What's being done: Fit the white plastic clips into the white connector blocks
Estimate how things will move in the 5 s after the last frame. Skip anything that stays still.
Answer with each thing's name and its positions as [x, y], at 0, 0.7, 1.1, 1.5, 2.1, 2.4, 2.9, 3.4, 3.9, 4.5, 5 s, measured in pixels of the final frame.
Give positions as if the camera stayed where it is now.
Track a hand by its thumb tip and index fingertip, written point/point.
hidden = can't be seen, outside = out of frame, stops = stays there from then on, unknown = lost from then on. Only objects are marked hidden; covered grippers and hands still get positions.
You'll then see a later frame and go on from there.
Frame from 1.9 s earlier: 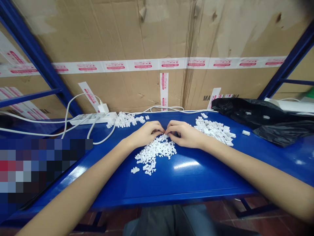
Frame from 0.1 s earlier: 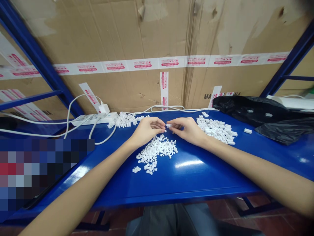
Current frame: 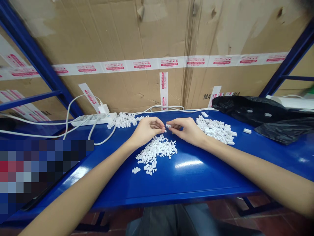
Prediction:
white connector block: [168, 126] [168, 129] [167, 129] [167, 129] [166, 130] [165, 128] [153, 122] hidden hidden hidden hidden
left hand: [167, 132]/[165, 128] [167, 132]/[165, 128] [167, 132]/[164, 127] [167, 131]/[164, 128] [167, 132]/[169, 127] [165, 131]/[168, 126] [154, 124]/[155, 121] [143, 121]/[146, 116] [140, 122]/[145, 120] [138, 122]/[141, 123] [161, 126]/[162, 126]
right hand: [170, 129]/[166, 126] [169, 131]/[167, 131] [168, 131]/[167, 132] [169, 131]/[166, 132] [169, 132]/[164, 131] [169, 132]/[162, 128] [176, 124]/[173, 125] [176, 123]/[182, 120] [181, 121]/[190, 120] [183, 120]/[191, 121] [184, 121]/[183, 125]

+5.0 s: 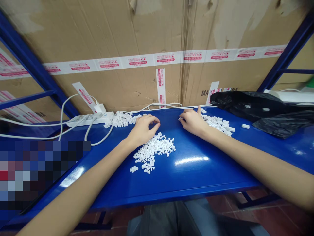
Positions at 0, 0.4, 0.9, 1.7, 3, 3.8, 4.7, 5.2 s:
white connector block: [180, 119] [178, 120] [170, 123] [167, 128] [166, 126] [163, 129] stops
left hand: [159, 124]/[160, 124] [164, 133]/[165, 132] [167, 131]/[166, 129] [167, 129]/[164, 126] [159, 129]/[164, 124] [156, 128]/[164, 120] [156, 130]/[167, 118] [155, 130]/[165, 122]
right hand: [182, 119]/[181, 122] [180, 121]/[177, 121] [170, 125]/[166, 125] [165, 130]/[163, 129] [167, 130]/[161, 128] [163, 132]/[163, 132] [163, 133]/[164, 134] [160, 133]/[164, 134]

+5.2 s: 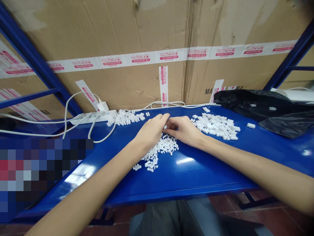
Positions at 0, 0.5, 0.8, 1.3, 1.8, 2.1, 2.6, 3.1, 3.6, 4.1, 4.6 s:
left hand: [158, 128]/[168, 121] [158, 128]/[169, 116] [159, 128]/[168, 115] [157, 129]/[166, 116] [158, 128]/[168, 113] [158, 126]/[167, 110] [158, 127]/[166, 113] [157, 127]/[168, 107] stops
right hand: [163, 131]/[167, 132] [163, 131]/[166, 132] [165, 131]/[165, 131] [164, 132]/[166, 132] [163, 131]/[166, 132] [163, 129]/[163, 128] [163, 131]/[162, 129] [162, 131]/[161, 131] stops

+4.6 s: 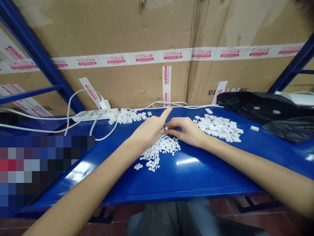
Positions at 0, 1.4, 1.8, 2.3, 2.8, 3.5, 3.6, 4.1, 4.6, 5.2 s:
white connector block: [166, 128] [166, 125] [166, 125] [166, 123] [160, 124] [165, 128] [166, 128] [169, 131] [171, 130] [170, 128]
small white plastic clip: hidden hidden hidden hidden [176, 138] [175, 134] [174, 131] [170, 129] [170, 127] hidden
left hand: [163, 131]/[170, 109] [167, 128]/[169, 115] [166, 128]/[169, 118] [166, 126]/[169, 117] [158, 126]/[163, 114] [163, 130]/[169, 118] [164, 130]/[170, 119] [169, 135]/[177, 117] [171, 134]/[173, 118] [172, 131]/[170, 117]
right hand: [164, 131]/[162, 130] [167, 129]/[163, 125] [167, 128]/[163, 124] [167, 128]/[163, 123] [177, 140]/[175, 140] [176, 135]/[176, 136] [176, 133]/[175, 133] [171, 131]/[169, 132] [173, 128]/[170, 129] [174, 129]/[170, 127]

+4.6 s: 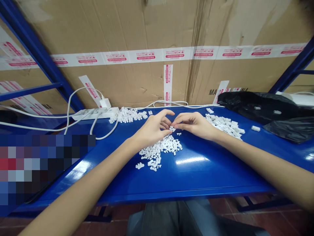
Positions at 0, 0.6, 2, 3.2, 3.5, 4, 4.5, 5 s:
white connector block: [172, 129] [172, 127] [151, 114] hidden hidden hidden hidden hidden
white connector block: hidden hidden hidden [179, 127] [178, 127] [175, 126] [175, 124] [172, 122]
left hand: [172, 133]/[175, 117] [173, 130]/[172, 116] [154, 116]/[154, 111] [180, 134]/[179, 134] [175, 131]/[176, 133] [173, 124]/[173, 127] [171, 123]/[174, 124] [170, 118]/[171, 119]
right hand: [175, 127]/[171, 128] [175, 128]/[171, 126] [191, 116]/[189, 115] [181, 124]/[175, 127] [179, 124]/[175, 126] [171, 122]/[170, 124] [173, 121]/[173, 122] [173, 124]/[171, 120]

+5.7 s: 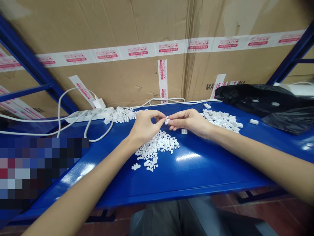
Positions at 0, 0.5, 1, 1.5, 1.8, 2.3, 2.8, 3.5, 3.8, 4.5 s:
white connector block: [167, 121] [167, 122] [167, 122] [167, 121] [162, 118] [155, 114] hidden hidden hidden hidden
left hand: [165, 119]/[168, 120] [164, 119]/[168, 122] [165, 121]/[168, 124] [167, 120]/[167, 122] [169, 119]/[170, 123] [157, 114]/[156, 116] [140, 112]/[139, 114] [140, 113]/[139, 114] [145, 112]/[144, 112] [148, 112]/[149, 114]
right hand: [168, 123]/[166, 120] [167, 125]/[165, 120] [167, 124]/[166, 121] [167, 125]/[165, 120] [169, 123]/[164, 113] [173, 120]/[173, 124] [165, 147]/[160, 138] [166, 139]/[165, 143] [165, 134]/[164, 137] [169, 122]/[167, 124]

